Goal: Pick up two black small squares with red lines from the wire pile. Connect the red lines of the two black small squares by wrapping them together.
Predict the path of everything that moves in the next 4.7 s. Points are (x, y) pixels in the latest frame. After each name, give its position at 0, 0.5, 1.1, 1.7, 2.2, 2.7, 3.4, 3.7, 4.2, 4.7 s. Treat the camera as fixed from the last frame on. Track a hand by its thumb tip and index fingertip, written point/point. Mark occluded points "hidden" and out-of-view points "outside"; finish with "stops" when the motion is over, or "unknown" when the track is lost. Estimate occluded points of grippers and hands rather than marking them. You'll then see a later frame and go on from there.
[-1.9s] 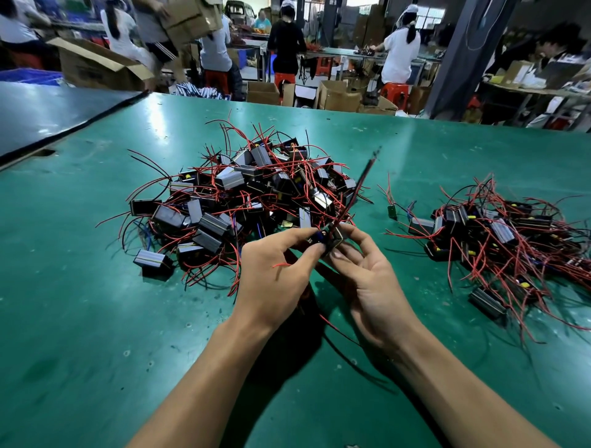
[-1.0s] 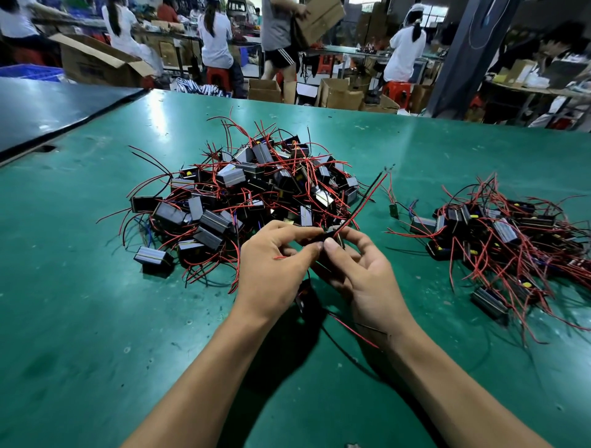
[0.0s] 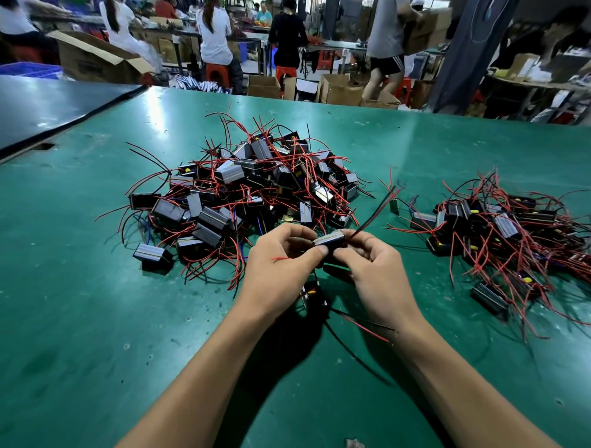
black module with red, black, blue and brown wires: (330, 243) (329, 246) (322, 246) (360, 236) (394, 222) (403, 224) (382, 248) (372, 262) (373, 272) (373, 273)
black module with yellow part and red wires: (314, 298) (314, 298) (314, 298) (314, 298) (367, 314) (364, 329) (321, 296) (318, 297) (327, 288) (336, 295)
left hand: (322, 248)/(317, 239) (323, 253)/(329, 244) (318, 254)/(324, 249) (324, 238)/(312, 236) (340, 297)/(338, 278) (360, 301)/(354, 288) (321, 268)/(316, 275) (318, 264)/(311, 275) (343, 267)/(320, 294) (351, 287)/(348, 288)
right hand: (333, 250)/(330, 237) (332, 255)/(327, 241) (325, 252)/(320, 240) (364, 233)/(356, 235) (393, 223)/(399, 219) (403, 222)/(410, 223) (389, 225)/(384, 247) (371, 233)/(368, 254) (383, 239)/(388, 246) (376, 258)/(376, 257)

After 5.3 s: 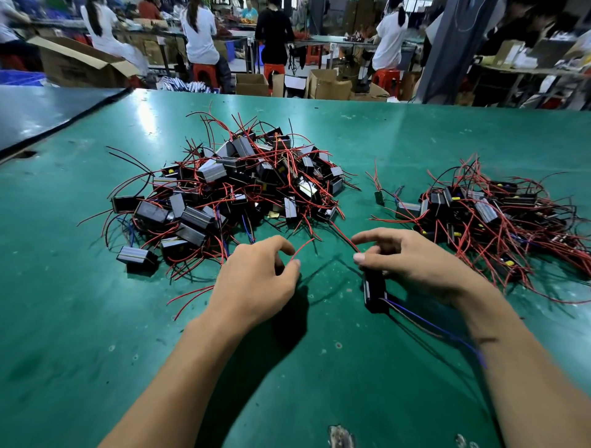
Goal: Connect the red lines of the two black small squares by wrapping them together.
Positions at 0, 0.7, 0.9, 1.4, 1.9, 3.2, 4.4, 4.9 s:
black module with red, black, blue and brown wires: (374, 290) (360, 293) (348, 300) (344, 302) (337, 306) (352, 331) (347, 346) (341, 343)
black module with yellow part and red wires: (287, 295) (269, 307) (273, 306) (272, 304) hidden hidden (268, 305) (268, 306)
left hand: (300, 255)/(297, 251) (296, 239)/(302, 236) (297, 238)/(306, 230) (298, 235)/(304, 228) (303, 232)/(300, 233) (320, 252)/(320, 250) (315, 260)/(314, 259) (312, 255)/(312, 255)
right hand: (354, 262)/(349, 249) (327, 261)/(331, 255) (318, 255)/(324, 256) (312, 255)/(320, 264) (318, 259)/(313, 252) (324, 242)/(323, 240) (326, 252)/(322, 254) (324, 248)/(321, 248)

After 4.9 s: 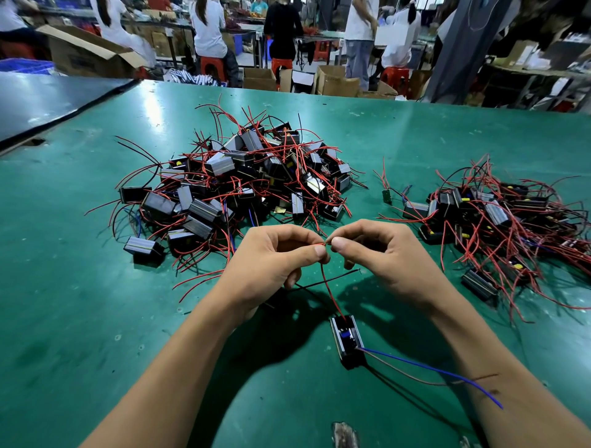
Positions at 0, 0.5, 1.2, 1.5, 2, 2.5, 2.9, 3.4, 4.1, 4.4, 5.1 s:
black module with red, black, blue and brown wires: (347, 339) (342, 336) (340, 337) (343, 341) (333, 335) (333, 340) (334, 344) (328, 340) stops
left hand: (321, 251)/(321, 250) (320, 246)/(320, 246) (319, 247)/(320, 247) (323, 251)/(326, 248) (314, 245)/(316, 245) (317, 246)/(318, 246) (322, 250)/(325, 249) (318, 248)/(321, 246) (297, 228)/(299, 229) (288, 240)/(286, 248) (304, 231)/(299, 232)
right hand: (333, 244)/(330, 244) (329, 243)/(326, 238) (328, 242)/(327, 234) (328, 241)/(329, 253) (333, 248)/(323, 245) (324, 248)/(327, 243) (325, 238)/(330, 257) (327, 243)/(325, 239) (346, 227)/(339, 241) (348, 259)/(348, 268) (341, 250)/(335, 245)

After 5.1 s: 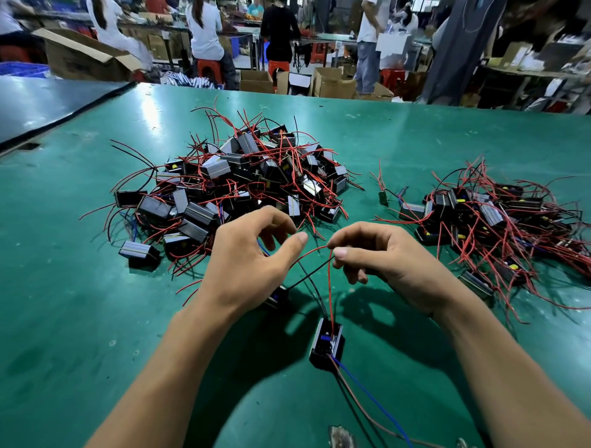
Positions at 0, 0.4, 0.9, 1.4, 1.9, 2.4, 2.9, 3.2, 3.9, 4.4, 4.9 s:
left hand: (300, 233)/(295, 235) (296, 231)/(303, 242) (305, 240)/(306, 248) (296, 238)/(301, 235) (297, 242)/(304, 237) (304, 248)/(301, 241) (312, 254)/(298, 243) (309, 254)/(297, 244) (311, 256)/(310, 244) (309, 256)/(306, 249) (295, 232)/(303, 236)
right hand: (337, 253)/(331, 248) (329, 242)/(320, 233) (348, 224)/(335, 222) (310, 267)/(306, 257) (308, 258)/(304, 244) (312, 249)/(311, 240) (319, 249)/(308, 243) (323, 249)/(314, 241) (321, 251)/(321, 253) (312, 261)/(304, 253) (306, 265)/(301, 248)

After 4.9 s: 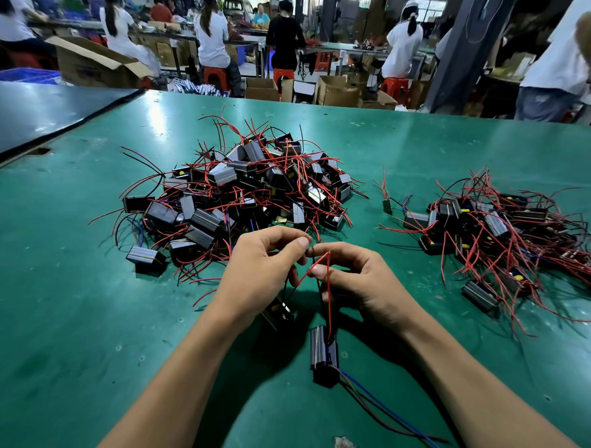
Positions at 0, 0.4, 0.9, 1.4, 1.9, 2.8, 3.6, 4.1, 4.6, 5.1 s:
left hand: (301, 239)/(309, 244) (304, 247)/(311, 249) (313, 255)/(313, 253) (307, 254)/(313, 258) (309, 257)/(315, 259) (313, 258)/(319, 266) (311, 255)/(320, 259) (316, 255)/(323, 261) (315, 253)/(317, 259) (314, 253)/(315, 256)
right hand: (311, 273)/(306, 256) (313, 265)/(310, 257) (320, 257)/(314, 252) (319, 258)/(316, 253) (320, 258)/(317, 260) (321, 258)/(321, 262) (319, 253)/(313, 249) (325, 251)/(317, 249) (326, 252)/(319, 252) (321, 254)/(319, 248)

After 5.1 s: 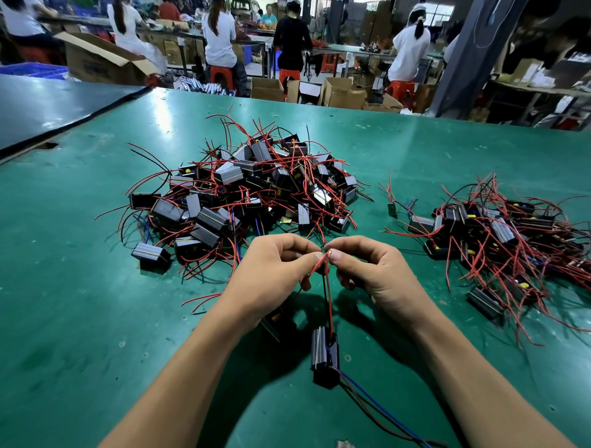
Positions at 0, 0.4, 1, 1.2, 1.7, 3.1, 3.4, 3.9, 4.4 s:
black module with red, black, blue and brown wires: (325, 356) (321, 355) (318, 362) (316, 363) (306, 367) (303, 361) (298, 368) (296, 362) (292, 365)
left hand: (319, 256)/(321, 259) (319, 252)/(320, 256) (318, 256)/(322, 262) (318, 256)/(323, 264) (321, 260)/(324, 272) (324, 259)/(326, 264) (327, 268)/(331, 271) (321, 261)/(327, 267) (328, 268)/(331, 271)
right hand: (327, 257)/(325, 251) (332, 256)/(326, 247) (326, 259)/(326, 254) (327, 263)/(325, 255) (326, 267)/(322, 256) (328, 258)/(329, 261) (330, 267)/(334, 274) (331, 267)/(325, 257) (331, 269)/(341, 275)

